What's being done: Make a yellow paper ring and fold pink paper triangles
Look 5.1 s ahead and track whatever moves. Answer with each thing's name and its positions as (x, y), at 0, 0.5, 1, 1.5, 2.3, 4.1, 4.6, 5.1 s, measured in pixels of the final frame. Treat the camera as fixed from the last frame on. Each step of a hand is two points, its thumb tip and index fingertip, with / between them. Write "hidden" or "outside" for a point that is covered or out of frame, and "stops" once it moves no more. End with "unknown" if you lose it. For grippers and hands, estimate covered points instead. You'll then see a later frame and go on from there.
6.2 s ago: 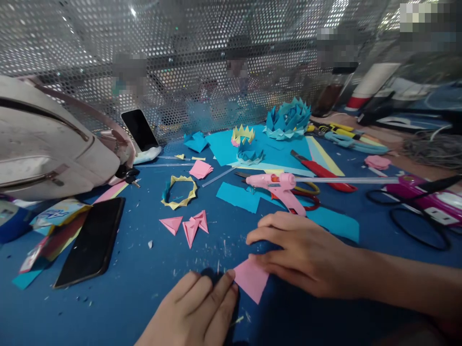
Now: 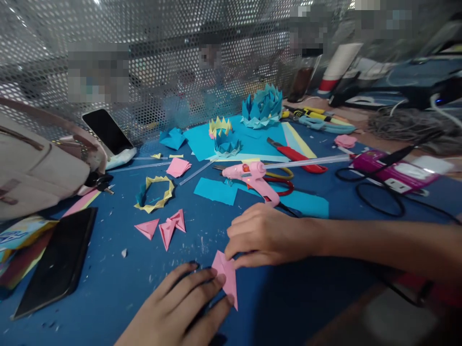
left hand: (221, 334)/(232, 299) (223, 325)/(236, 295) (228, 328)/(234, 292) (226, 323)/(235, 294) (222, 331)/(235, 297) unknown
right hand: (230, 267)/(230, 260) (230, 274)/(226, 261) (228, 274)/(214, 257) (228, 274)/(213, 257) (225, 264)/(222, 259) (233, 252)/(234, 257) (235, 266)/(239, 258) (238, 269)/(255, 266)

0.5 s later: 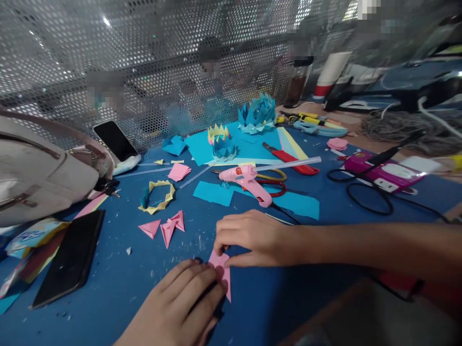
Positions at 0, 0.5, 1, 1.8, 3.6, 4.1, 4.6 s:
right hand: (224, 267)/(220, 256) (222, 267)/(209, 252) (221, 267)/(208, 252) (219, 258)/(216, 254) (226, 247)/(228, 253) (227, 259)/(233, 253) (231, 263)/(247, 260)

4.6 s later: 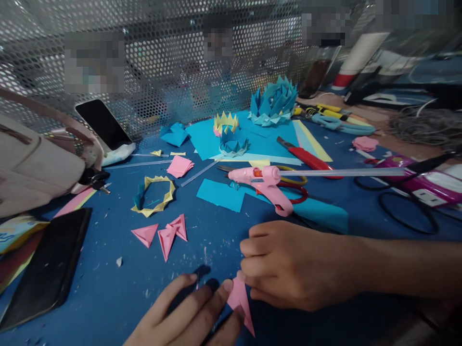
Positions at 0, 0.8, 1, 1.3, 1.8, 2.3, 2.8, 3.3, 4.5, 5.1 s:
left hand: (224, 342)/(240, 312) (223, 341)/(237, 318) (221, 343)/(238, 322) (216, 341)/(235, 312) (219, 345)/(235, 310) outside/(249, 303) outside/(256, 320) outside/(253, 317) outside/(253, 327) (218, 341)/(247, 329)
right hand: (247, 292)/(267, 289) (245, 301)/(236, 284) (263, 329)/(255, 300) (247, 307)/(236, 283) (249, 313)/(248, 296) (256, 309)/(253, 299) (245, 302)/(250, 294) (245, 296)/(245, 289) stops

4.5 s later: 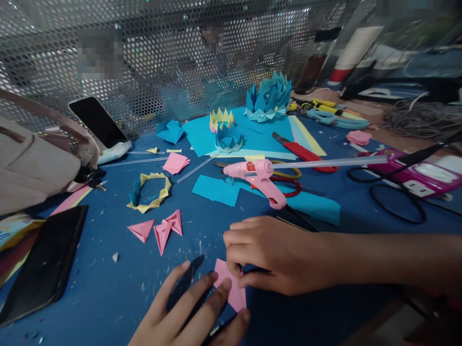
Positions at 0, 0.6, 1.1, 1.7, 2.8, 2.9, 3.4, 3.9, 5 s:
pink origami paper: (232, 284) (232, 286) (232, 285) (231, 283) (231, 277) (232, 279) (238, 296) (238, 298) (234, 287)
left hand: (217, 334)/(245, 314) (212, 328)/(240, 316) (214, 327)/(237, 313) (222, 328)/(244, 308) (221, 307)/(238, 304) (223, 319)/(241, 308) (233, 303)/(235, 298) (237, 306)/(240, 301) (232, 294)/(225, 298)
right hand: (236, 286)/(238, 277) (236, 286)/(238, 277) (235, 274)/(238, 272) (233, 274)/(238, 270) (255, 276)/(252, 271) (255, 276)/(254, 271) (272, 342)/(255, 311) outside/(254, 323) outside/(245, 326)

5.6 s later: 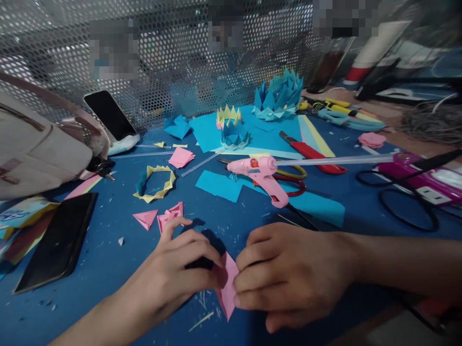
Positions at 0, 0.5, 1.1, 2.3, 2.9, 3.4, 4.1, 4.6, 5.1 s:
left hand: (214, 283)/(226, 292) (217, 284)/(218, 289) (223, 289)/(215, 290) (187, 316)/(219, 304) (191, 317)/(223, 301) (193, 322)/(224, 305) (193, 313)/(220, 303) (187, 320)/(217, 301) unknown
right hand: (259, 325)/(239, 304) (259, 339)/(238, 306) (256, 336)/(235, 308) (249, 338)/(222, 316) (252, 337)/(229, 309) (251, 342)/(229, 309) (252, 338)/(230, 310) outside/(232, 309) (253, 343)/(233, 308)

